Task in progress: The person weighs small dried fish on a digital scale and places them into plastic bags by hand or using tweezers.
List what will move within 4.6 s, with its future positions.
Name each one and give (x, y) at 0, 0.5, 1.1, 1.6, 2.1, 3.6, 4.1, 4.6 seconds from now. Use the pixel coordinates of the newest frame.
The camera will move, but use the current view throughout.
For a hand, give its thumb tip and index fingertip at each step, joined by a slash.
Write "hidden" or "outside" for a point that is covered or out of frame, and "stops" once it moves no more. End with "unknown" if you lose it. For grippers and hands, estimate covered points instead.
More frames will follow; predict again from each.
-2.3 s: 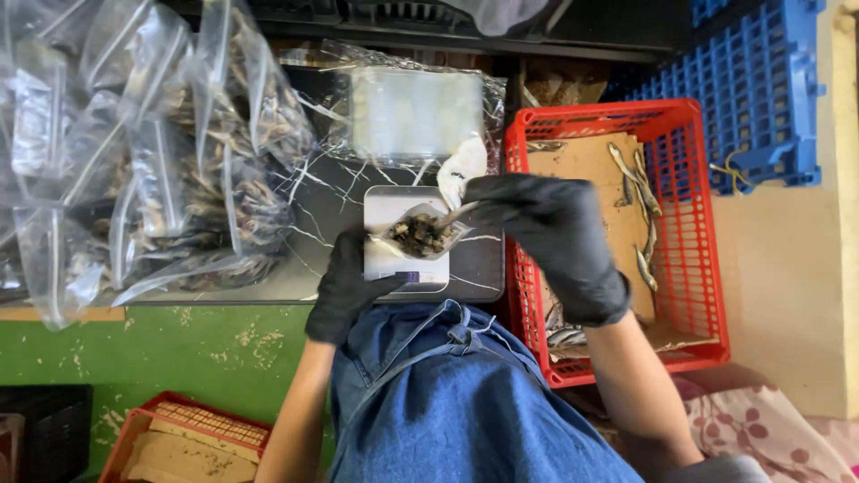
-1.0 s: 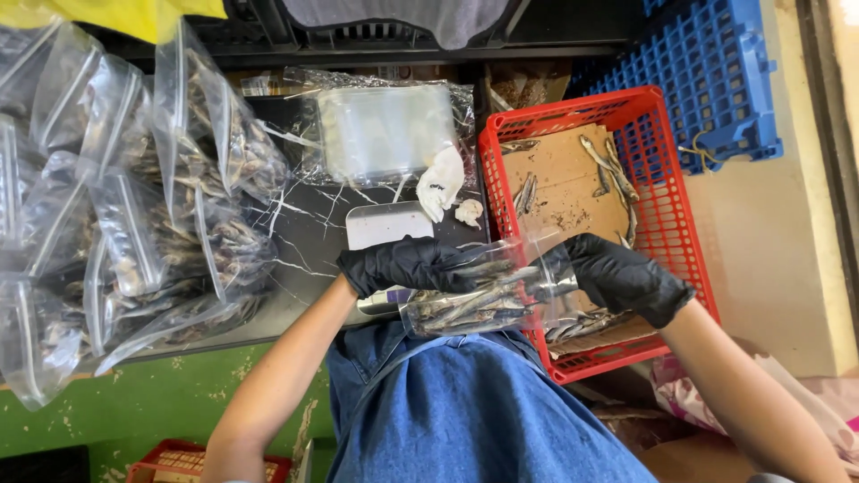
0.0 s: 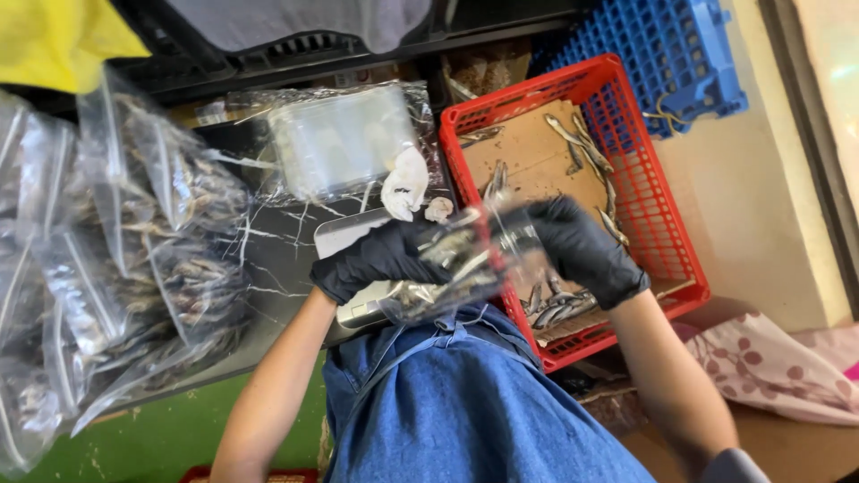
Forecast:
clear zip bag of dried fish: (454, 266) (502, 240) (486, 236) (490, 233) (482, 251) (451, 296) (444, 295) (435, 276)
left hand: (443, 283)/(456, 240) (489, 243)/(493, 233) (478, 253)/(474, 229) (489, 255)/(480, 236) (481, 261)/(485, 218) (393, 241)/(425, 251) (436, 307)/(459, 272) (423, 294)/(434, 259)
right hand: (511, 225)/(500, 223) (574, 279)/(575, 269) (576, 256)/(583, 243) (544, 279)/(556, 279) (611, 241)/(614, 220) (521, 271)/(518, 260) (478, 278)/(481, 274) (446, 265)/(456, 268)

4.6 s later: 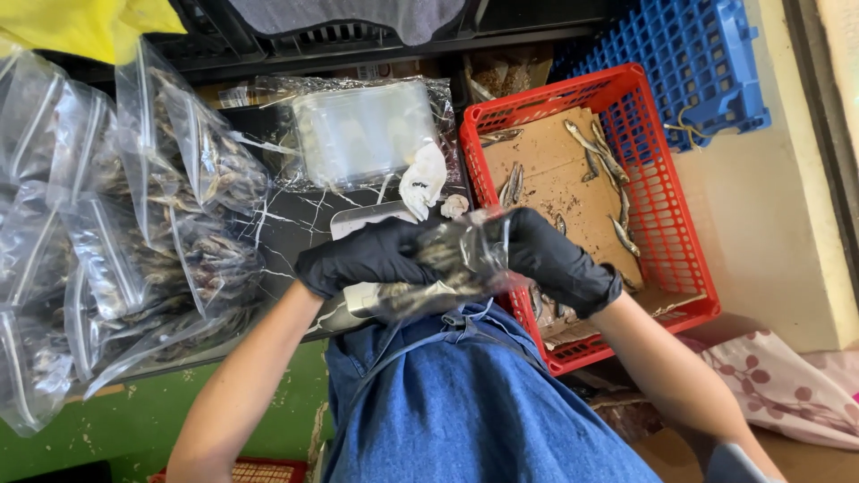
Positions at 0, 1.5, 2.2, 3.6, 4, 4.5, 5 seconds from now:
clear zip bag of dried fish: (450, 266) (377, 255) stops
small dried fish: (499, 137) (499, 137) (499, 137) (499, 137) (489, 141) (512, 164) (519, 174)
left hand: (437, 282)/(450, 250) (336, 284)/(299, 240) (558, 220)/(568, 218) (521, 234)/(533, 235) (513, 241)/(523, 236) (494, 257)/(504, 251) (461, 278)/(467, 278)
right hand: (463, 254)/(472, 258) (406, 256)/(386, 254) (616, 149)/(610, 143) (511, 149)/(509, 125) (511, 151)/(503, 135) (514, 173)/(518, 164) (527, 184)/(523, 170)

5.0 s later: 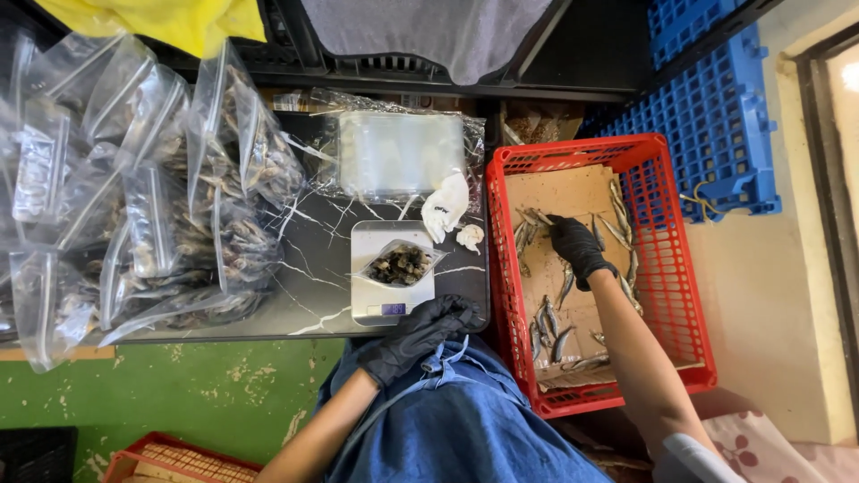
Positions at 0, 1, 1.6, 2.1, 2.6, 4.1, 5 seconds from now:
clear zip bag of dried fish: (399, 264) (400, 260) (434, 305) (437, 307) (455, 304) stops
small dried fish: (541, 217) (543, 187) (499, 247) (490, 252) (461, 282) hidden hidden
left hand: (472, 305)/(478, 306) (410, 299)/(381, 230) (431, 347)/(389, 304) (427, 350)/(411, 309) (435, 298)/(456, 280) (437, 323)/(448, 298) (443, 324)/(452, 303)
right hand: (546, 228)/(545, 215) (549, 198)/(551, 192) (548, 234)/(523, 220) (543, 237)/(519, 222) (517, 272)/(493, 257) (483, 264)/(470, 273) (472, 258)/(458, 264)

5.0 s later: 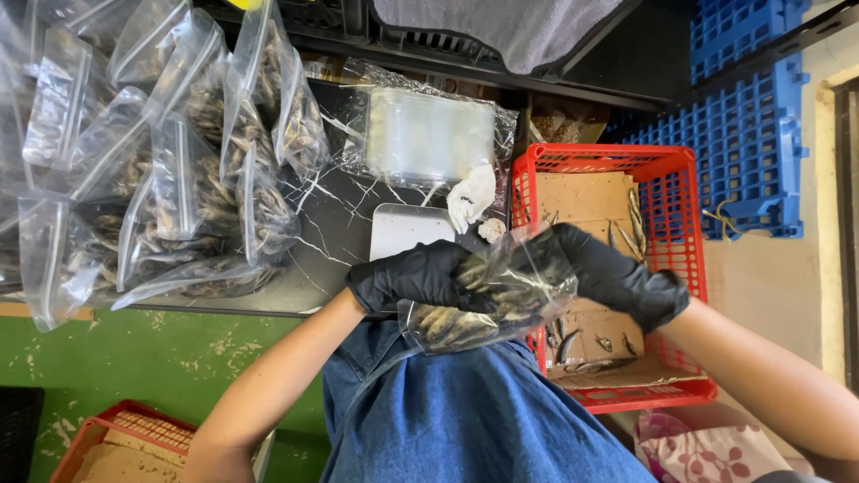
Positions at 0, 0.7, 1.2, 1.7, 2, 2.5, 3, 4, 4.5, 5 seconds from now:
clear zip bag of dried fish: (490, 295) (470, 259) (425, 250) stops
left hand: (483, 317)/(489, 296) (469, 293)/(469, 256) (419, 276)/(411, 224) (425, 287)/(385, 212) (410, 268)/(368, 224) (423, 235)/(424, 224) (407, 267)/(404, 251) (406, 274)/(410, 260) (409, 277)/(407, 257) (427, 265)/(419, 226)
right hand: (521, 252)/(503, 257) (503, 251)/(491, 238) (437, 251)/(426, 240) (505, 208)/(500, 204) (501, 226)/(496, 217) (593, 217)/(567, 212) (523, 192)/(477, 169) (443, 232)/(450, 225) (452, 237)/(452, 225) (440, 232)/(447, 219)

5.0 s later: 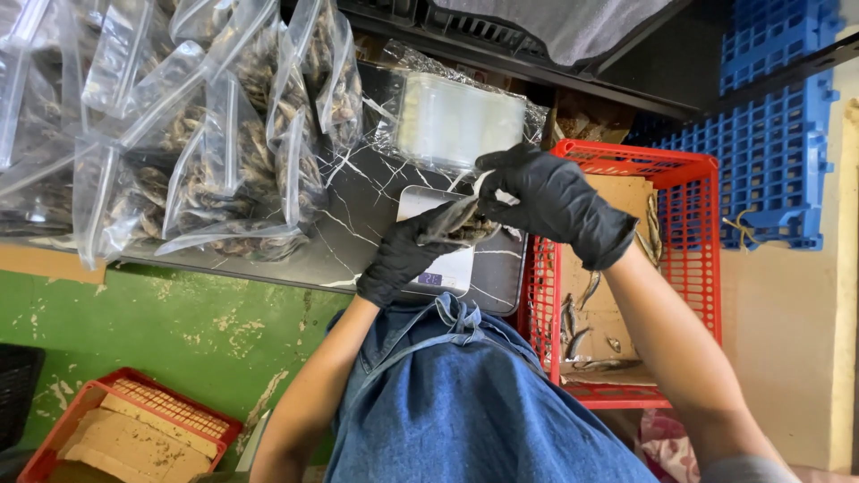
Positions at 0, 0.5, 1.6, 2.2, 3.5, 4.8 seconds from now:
clear zip bag of dried fish: (460, 224) (469, 250) (494, 253) (452, 216) (445, 218) (471, 219)
left hand: (458, 246)/(453, 207) (477, 265)/(472, 237) (485, 257)/(492, 261) (444, 235)/(439, 195) (456, 228)/(447, 201) (476, 222)/(467, 223)
right hand: (481, 209)/(488, 198) (507, 187)/(502, 177) (533, 200)/(516, 192) (517, 176)/(505, 158) (471, 214)/(476, 201) (477, 224)/(481, 207)

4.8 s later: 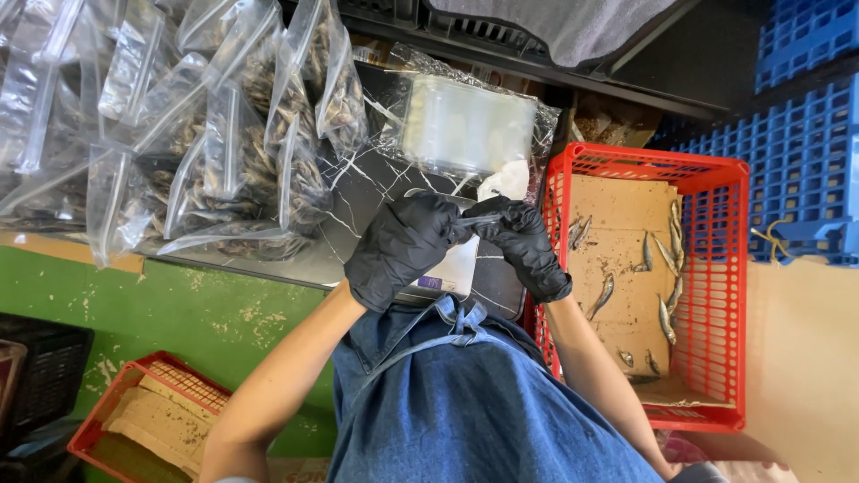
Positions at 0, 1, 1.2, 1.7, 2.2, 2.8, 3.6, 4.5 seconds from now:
clear zip bag of dried fish: (463, 225) (455, 232) (448, 235) (446, 235) (374, 194) (336, 177) stops
large white tissue: (505, 182) (505, 182) (505, 182) (505, 182) (505, 182) (505, 182) (504, 183) (509, 202)
left hand: (464, 230)/(454, 231) (437, 233)/(428, 237) (434, 235)/(431, 237) (419, 235)/(417, 235) (343, 229)/(345, 225) (450, 164)/(456, 140) (428, 111)/(439, 101) (445, 146)/(440, 128)
right hand: (469, 231)/(474, 214) (477, 229)/(488, 214) (480, 229)/(486, 219) (488, 232)/(490, 223) (458, 216)/(465, 173) (546, 237)/(543, 244) (485, 194)/(499, 189) (529, 195)/(536, 184)

